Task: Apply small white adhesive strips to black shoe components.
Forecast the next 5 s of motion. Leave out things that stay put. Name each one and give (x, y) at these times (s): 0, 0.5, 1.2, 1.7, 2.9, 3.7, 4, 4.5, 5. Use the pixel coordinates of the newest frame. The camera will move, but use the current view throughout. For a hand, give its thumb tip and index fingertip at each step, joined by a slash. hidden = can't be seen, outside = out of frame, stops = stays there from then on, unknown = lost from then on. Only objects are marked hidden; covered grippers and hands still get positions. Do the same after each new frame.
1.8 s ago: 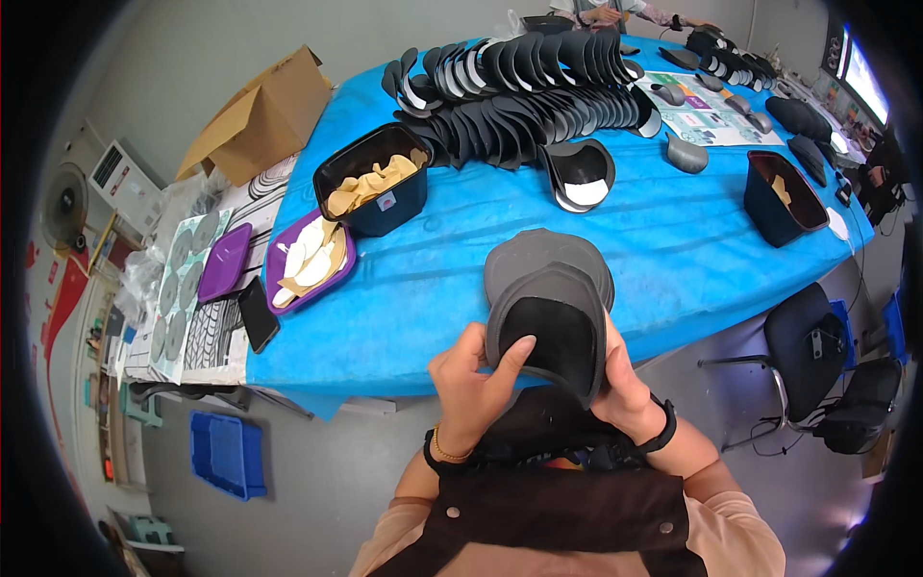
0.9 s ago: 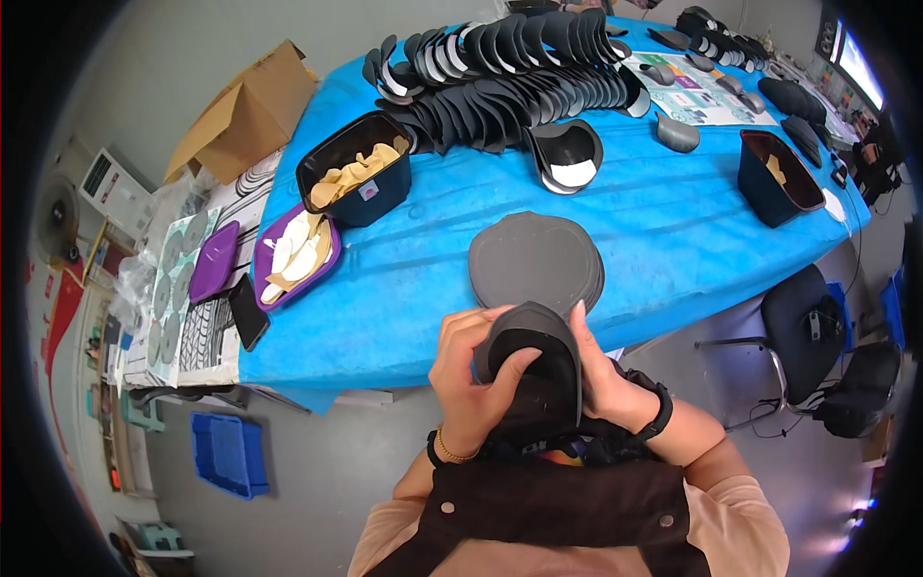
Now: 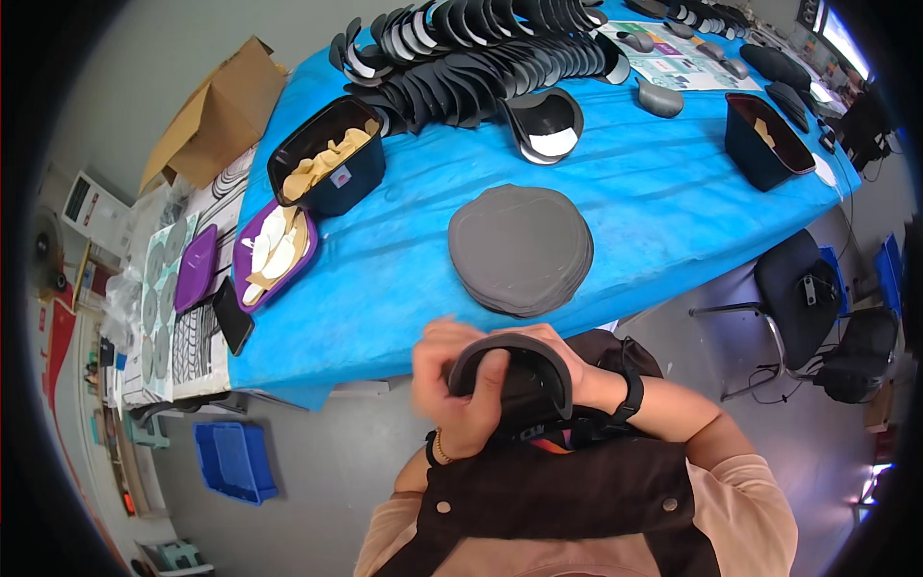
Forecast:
black curved shoe component with grey fabric: (513, 375) (504, 363) (431, 338) hidden hidden (475, 320) (538, 217) (528, 239) (528, 239)
left hand: (514, 360)/(472, 343) (458, 414)/(525, 310) (389, 337)/(406, 252) (537, 292)/(534, 212) (589, 284)/(582, 212) (375, 316)/(429, 220) (400, 295)/(399, 282) (284, 265)/(275, 264) (281, 246)/(276, 254)
right hand: (514, 336)/(472, 349) (549, 288)/(477, 315) (465, 375)/(473, 340) (474, 354)/(461, 347) (491, 357)/(488, 385) (504, 350)/(508, 365) (547, 250)/(571, 307) (589, 231)/(602, 228) (624, 259)/(621, 277)

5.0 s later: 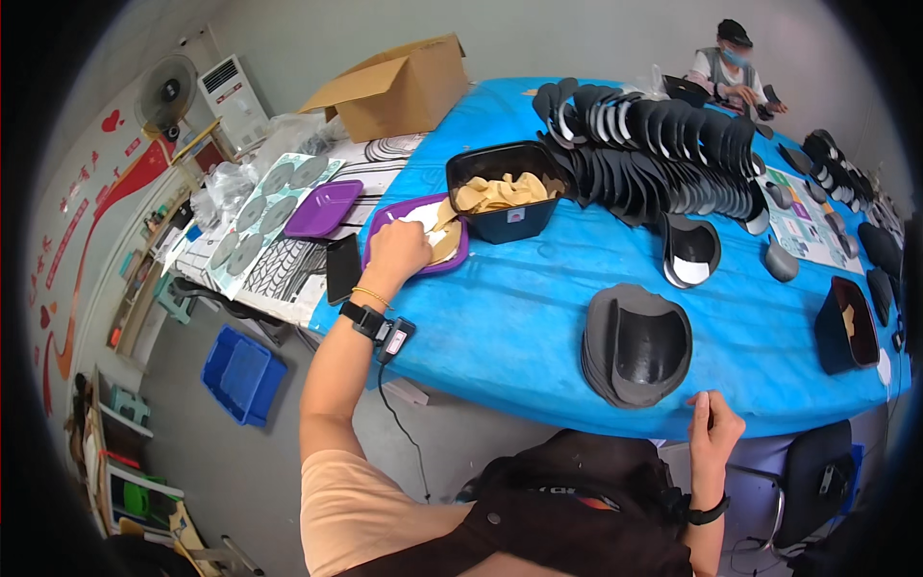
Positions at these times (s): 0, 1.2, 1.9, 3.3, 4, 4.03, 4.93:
white adhesive strip: hidden (612, 431) (617, 430) (605, 432) (608, 437) (608, 437) (605, 460)
tan backing paper: hidden (610, 435) (614, 435) (604, 433) (607, 441) (606, 442) (598, 472)
left hand: (422, 238)/(414, 242) (611, 418)/(598, 417) (623, 427)/(602, 424) (609, 428)/(588, 425) (613, 439)/(609, 426) (614, 440)/(609, 426) (604, 459)/(611, 451)
right hand: (702, 389)/(692, 403) (621, 440)/(628, 440) (614, 438)/(625, 442) (610, 439)/(617, 436) (607, 449)/(615, 446) (606, 450)/(614, 446) (610, 452)/(604, 458)

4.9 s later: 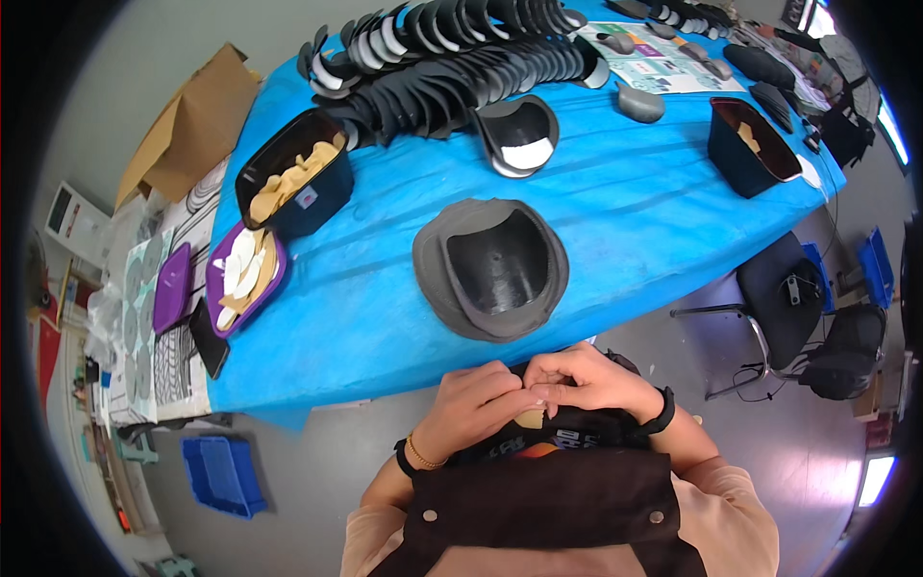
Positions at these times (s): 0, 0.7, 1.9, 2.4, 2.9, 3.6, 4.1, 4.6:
white adhesive strip: (529, 401) (527, 398) (519, 400) (522, 400) (522, 366) (550, 245) (540, 212) (552, 226)
tan backing paper: (529, 415) (526, 413) (518, 412) (528, 418) (505, 389) hidden hidden hidden
left hand: (529, 399)/(528, 390) (533, 394)/(514, 380) (520, 397)/(515, 389) (512, 391)/(510, 388) (478, 390)/(479, 384) (314, 219)/(311, 226) (312, 211)/(299, 184) (279, 179)/(275, 168)
right hand: (530, 391)/(529, 396) (532, 382)/(530, 396) (524, 398)/(519, 398) (522, 388)/(522, 401) (534, 352)/(531, 369) (575, 210)/(559, 228) (567, 183)/(551, 198) (572, 195)/(561, 216)

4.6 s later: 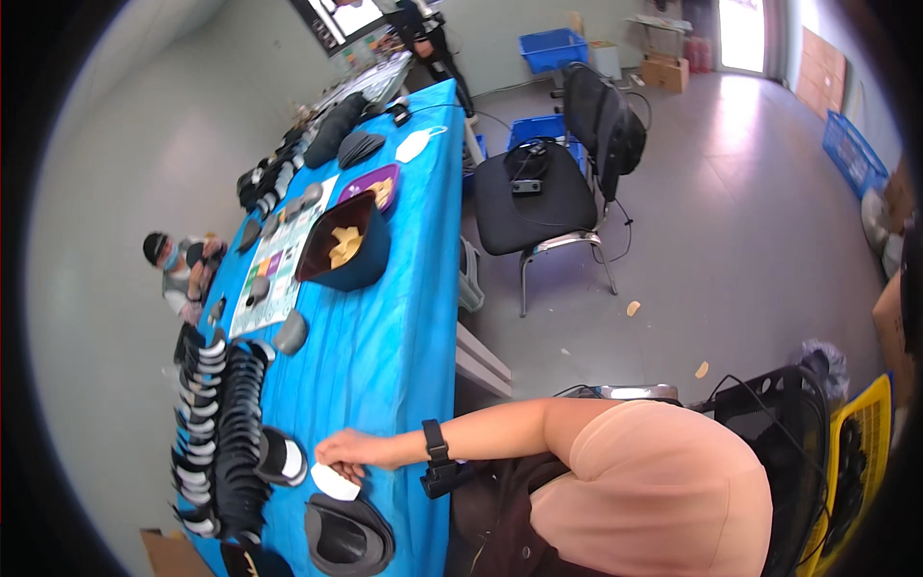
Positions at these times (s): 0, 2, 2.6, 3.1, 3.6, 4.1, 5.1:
white adhesive strip: (335, 482) (350, 461) (351, 464) (350, 466) (353, 477) (356, 537) (378, 555)
right hand: (318, 459)/(331, 471) (330, 440)/(345, 449) (329, 441)/(340, 453) (329, 444)/(341, 455) (335, 454)/(346, 468) (337, 513)/(347, 523) (380, 538)/(392, 538)

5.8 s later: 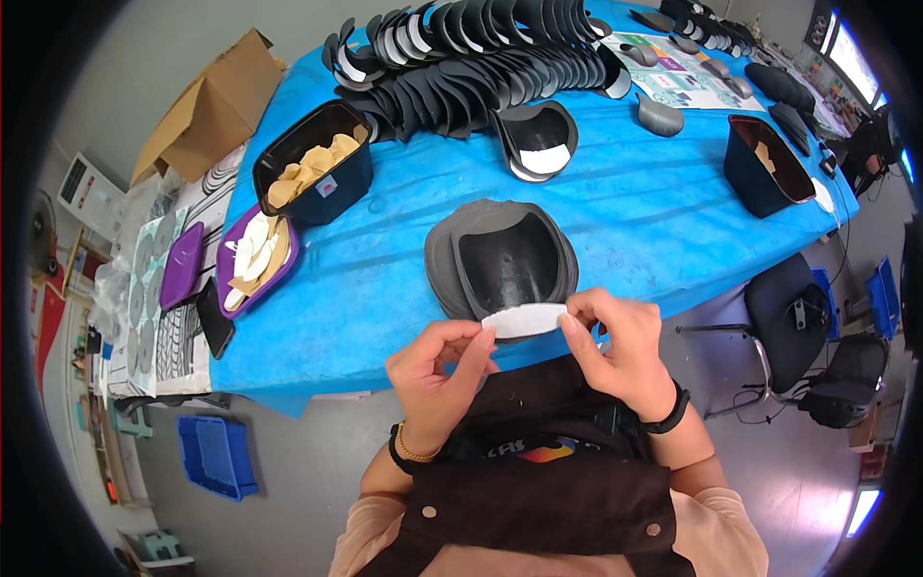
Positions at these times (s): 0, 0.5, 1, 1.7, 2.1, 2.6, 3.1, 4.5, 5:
black curved shoe component with grey fabric: (509, 264) (509, 264) (509, 264) (509, 264) (509, 264) (509, 264) (509, 264) (508, 266) (516, 283)
left hand: (487, 335)/(480, 331) (496, 314)/(486, 323) (493, 315)/(485, 324) (496, 317)/(488, 326) (496, 317)/(487, 326) (495, 319)/(485, 327) (495, 322)/(484, 329) (485, 308)/(468, 313) (517, 335)/(486, 306)
right hand: (563, 313)/(571, 314) (553, 303)/(563, 306) (552, 305)/(561, 305) (543, 309)/(562, 306) (543, 311)/(560, 305) (541, 312)/(559, 303) (540, 310)/(559, 296) (550, 299)/(548, 287) (553, 331)/(538, 324)

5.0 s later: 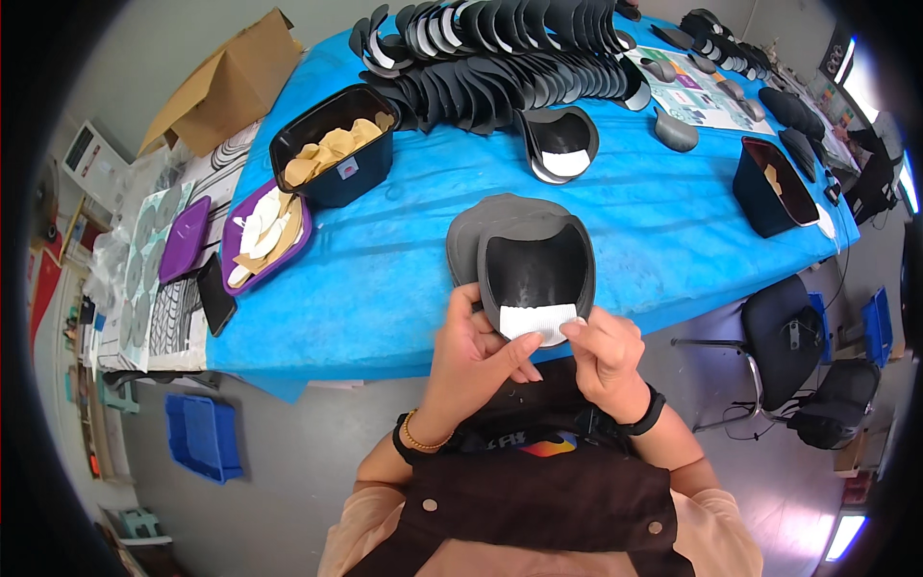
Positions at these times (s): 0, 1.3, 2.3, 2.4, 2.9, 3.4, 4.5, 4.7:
black curved shoe component with grey fabric: (535, 278) (520, 295) (522, 295) (523, 295) (525, 296) (520, 293) (560, 134) (560, 134)
white adhesive strip: (538, 323) (499, 346) (505, 344) (506, 344) (508, 343) (503, 344) (571, 157) (571, 157)
left hand: (533, 330)/(502, 300) (520, 332)/(506, 316) (498, 329)/(494, 301) (493, 326)/(481, 297) (448, 329)/(477, 296) (475, 339)/(477, 295) (438, 301)/(438, 290) (445, 300)/(438, 285)
right hand: (567, 328)/(556, 319) (555, 337)/(518, 316) (558, 322)/(535, 297) (558, 322)/(537, 296) (530, 337)/(523, 298) (531, 334)/(516, 303) (643, 115)/(677, 96) (641, 126)/(678, 103)

